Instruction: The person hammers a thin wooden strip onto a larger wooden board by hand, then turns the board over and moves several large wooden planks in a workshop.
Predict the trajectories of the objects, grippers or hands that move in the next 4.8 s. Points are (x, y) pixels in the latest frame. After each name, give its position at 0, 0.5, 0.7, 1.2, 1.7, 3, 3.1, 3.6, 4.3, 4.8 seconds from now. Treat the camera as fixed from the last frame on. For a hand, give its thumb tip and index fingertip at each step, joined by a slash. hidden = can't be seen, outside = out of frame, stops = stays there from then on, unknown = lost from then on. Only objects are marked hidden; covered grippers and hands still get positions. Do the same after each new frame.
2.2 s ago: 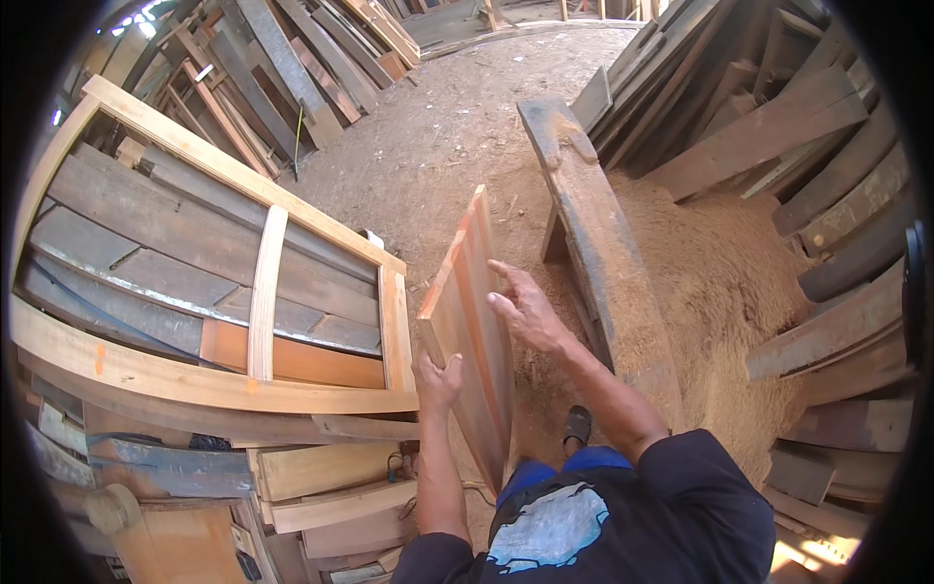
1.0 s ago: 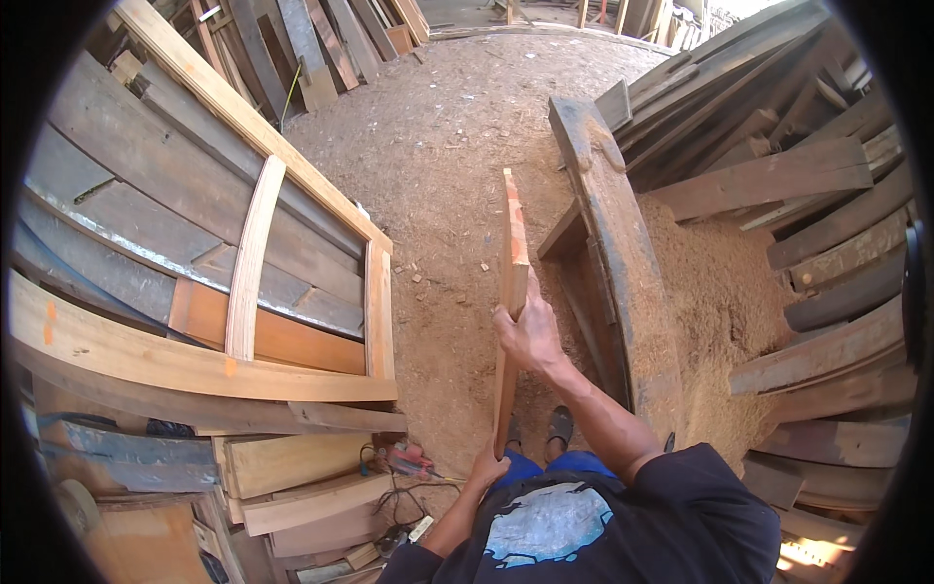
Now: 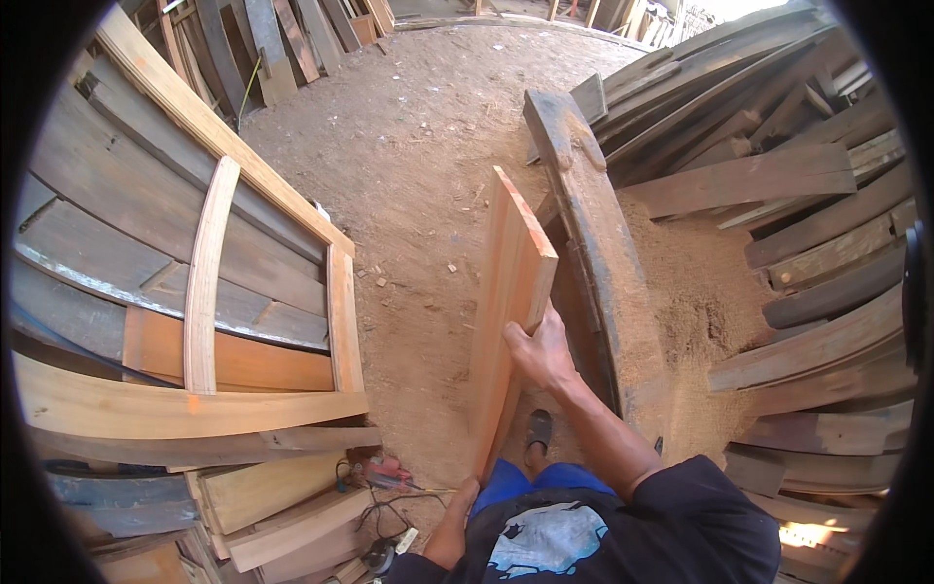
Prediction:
wide striped wooden board: (506, 314) (503, 310) (488, 324) (500, 333) (495, 340) (445, 328) (447, 322) (458, 320) (528, 307) (540, 329)
red-handled pliers: hidden (668, 465) (668, 465) (659, 469) (659, 519) hidden hidden hidden hidden hidden
left hand: (486, 476)/(481, 469) (507, 383)/(501, 364) (485, 380)/(478, 364) (473, 364)/(470, 343) (453, 366)/(442, 340) (415, 424)/(401, 403) (415, 419)/(403, 399) (450, 416)/(440, 404) (485, 477)/(485, 468) (509, 470)/(485, 442)
right hand: (515, 321)/(531, 274) (494, 329)/(526, 285) (571, 362)/(582, 335) (636, 479)/(649, 470) (640, 524)/(650, 523) (608, 349)/(625, 326) (635, 327)/(655, 314) (604, 296)/(615, 281) (540, 336)/(569, 293) (562, 353)/(557, 337)

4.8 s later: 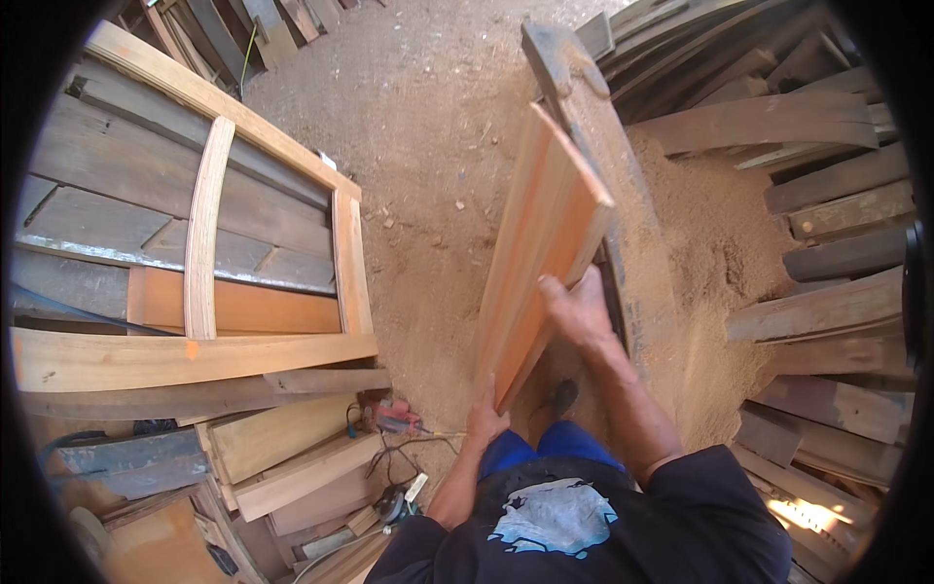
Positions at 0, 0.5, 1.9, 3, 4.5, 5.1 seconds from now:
wide striped wooden board: (533, 255) (531, 249) (582, 318) (568, 278) (571, 311) (587, 272)
red-handled pliers: hidden hidden hidden (668, 476) (658, 500) (658, 500)
left hand: (508, 411)/(485, 381) (502, 421)/(489, 384) (549, 446)/(581, 431) (502, 367)/(534, 359) (449, 284)/(440, 291) (494, 191)/(492, 200)
right hand: (546, 274)/(542, 258) (568, 308)/(573, 279) (649, 493)/(660, 480) (648, 480)/(659, 484) (600, 489)/(587, 497) (581, 453)/(568, 453)

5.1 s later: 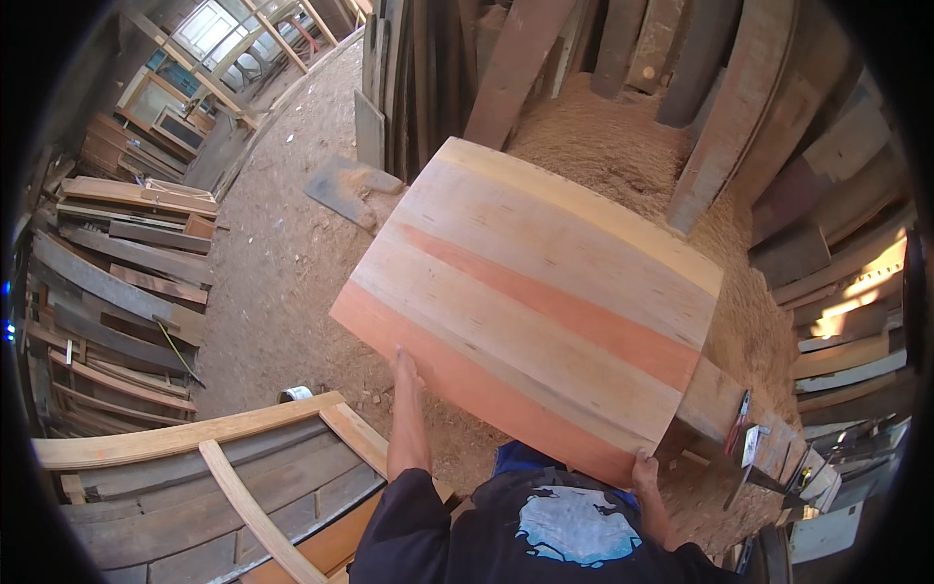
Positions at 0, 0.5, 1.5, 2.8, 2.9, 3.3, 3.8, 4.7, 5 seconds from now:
wide striped wooden board: (533, 299) (547, 283) (531, 273) (534, 235) stops
wooden-handled hammer: (741, 479) (741, 479) (741, 479) (741, 479) (741, 479) (752, 468) (781, 468) (816, 486) (816, 486)
red-handled pliers: (738, 420) (738, 420) (738, 420) (738, 420) (741, 406) (742, 404) (762, 410) (785, 420) (789, 413)
small box of nails: (752, 445) (752, 445) (752, 445) (752, 445) (752, 445) (752, 446) (765, 453) (784, 456) (782, 453)
left hand: (398, 342)/(406, 343) (391, 310)/(399, 321) (398, 316)/(402, 325) (716, 430)/(719, 391) (720, 439)/(734, 392) (710, 448)/(739, 404) (724, 456)/(752, 421) (747, 451)/(775, 424) (763, 438)/(772, 422)
right hand: (642, 447)/(635, 452) (630, 429)/(625, 436) (641, 424)/(633, 424) (606, 578)/(596, 577) (616, 577)/(610, 578) (705, 507)/(712, 506) (738, 490)/(736, 491) (767, 503)/(760, 502) (685, 565)/(678, 565)

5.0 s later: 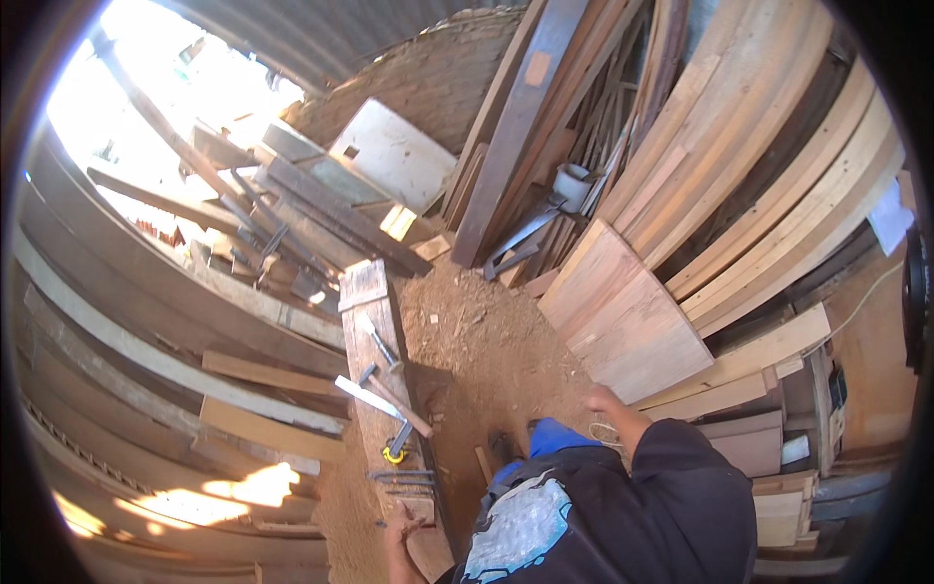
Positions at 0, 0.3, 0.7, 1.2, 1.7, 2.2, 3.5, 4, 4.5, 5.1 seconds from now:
long thin wooden strip: hidden hidden hidden hidden hidden (837, 275) (821, 259) (890, 289) (892, 406) hidden
red-handled pliers: (385, 524) hidden hidden hidden hidden hidden hidden hidden hidden (409, 523)
left hand: (426, 517)/(404, 499) (430, 435)/(420, 431) (511, 388)/(509, 378) (510, 341)/(506, 348) (614, 231)/(614, 203) (786, 231)/(791, 193) unknown
right hand: (588, 401)/(592, 401) (606, 389)/(608, 396) (625, 361)/(626, 367) (654, 313)/(650, 318) (658, 347)/(653, 356) (666, 379)/(658, 385) (783, 280)/(785, 285) (861, 296)/(858, 300) unknown

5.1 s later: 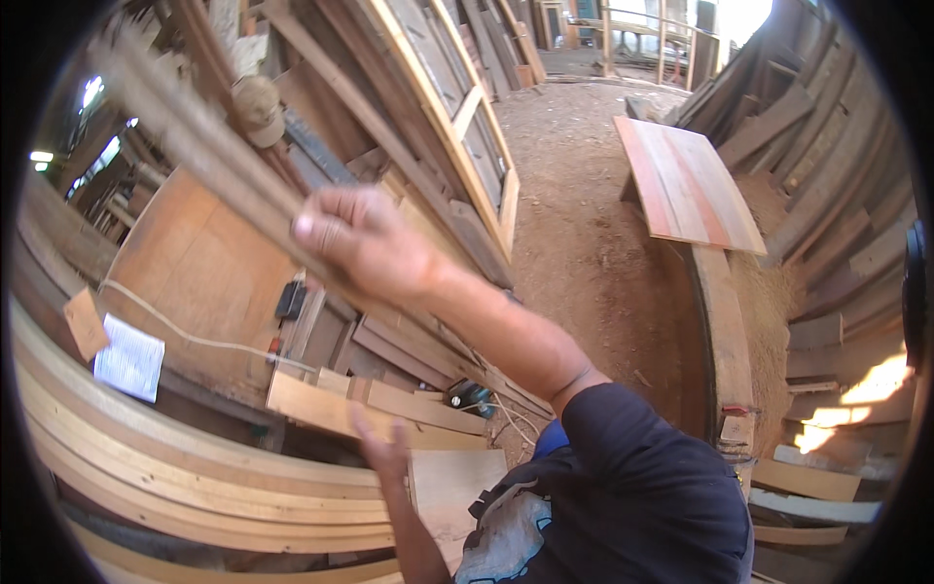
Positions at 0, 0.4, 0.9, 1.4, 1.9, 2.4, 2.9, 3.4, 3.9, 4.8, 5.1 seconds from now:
long thin wooden strip: (285, 219) (390, 215) (612, 250) (682, 205) (673, 184) (671, 220) (679, 218) stops
wooden-handled hammer: hidden hidden hidden hidden hidden hidden (728, 516) (728, 516) (728, 516) (717, 547) (783, 440)
left hand: (396, 421)/(353, 405) (543, 326)/(537, 328) (618, 211)/(617, 220) (654, 276)/(652, 278) (631, 254)/(627, 251) (638, 237)/(637, 228) (659, 238)/(662, 224) (650, 241)/(661, 224) (651, 240)/(659, 222) (668, 267)/(666, 246) (663, 268)/(666, 255)
right hand: (297, 221)/(308, 246) (461, 210)/(451, 206) (659, 300)/(664, 290) (701, 279)/(711, 278) (685, 218)/(693, 222) (686, 222)/(693, 221) (705, 301)/(716, 305) (706, 301)/(716, 311) (724, 413)/(726, 433) (698, 559)/(693, 554) (765, 456)/(762, 452)

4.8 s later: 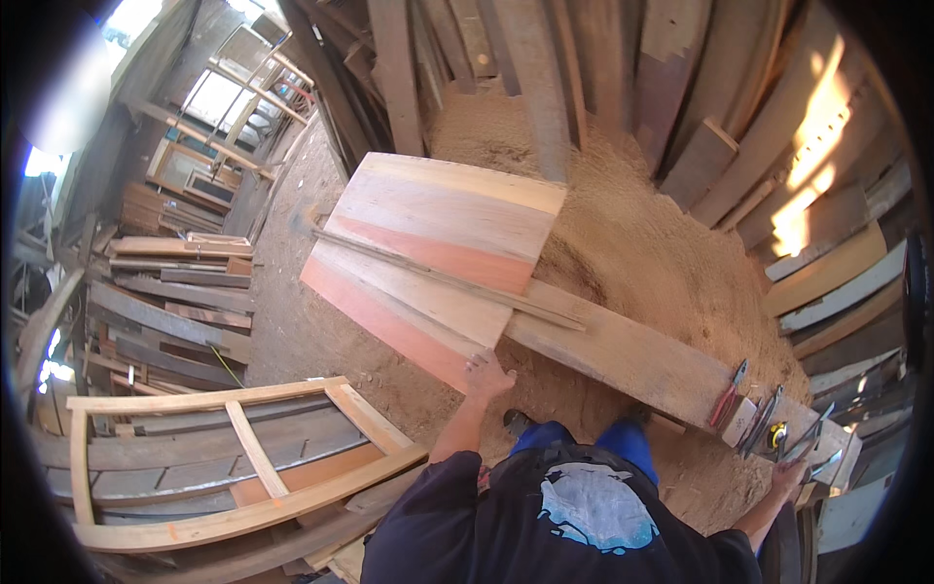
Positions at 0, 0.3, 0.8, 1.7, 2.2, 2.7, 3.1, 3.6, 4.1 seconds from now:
long thin wooden strip: (445, 280) (445, 280) (445, 280) (445, 280) (420, 269) (417, 259) (415, 267) (417, 266) (407, 266)
wooden-handled hammer: (807, 442) (791, 375) (433, 312) (398, 299) (385, 296) (385, 296) (385, 296) (385, 296) (422, 319)
left hand: (510, 374)/(481, 351) (508, 380)/(493, 356) (453, 340)/(456, 331) (327, 274)/(317, 263) (323, 241)/(318, 221) (322, 232)/(325, 222) (318, 241)/(322, 230) stops
right hand: (802, 455)/(794, 460) (783, 388)/(777, 391) (487, 355)/(481, 356) (421, 323)/(432, 313) (414, 270)/(424, 250) (403, 265)/(412, 251) (404, 270)/(410, 257) (405, 274)/(412, 259) (437, 355)/(454, 340)

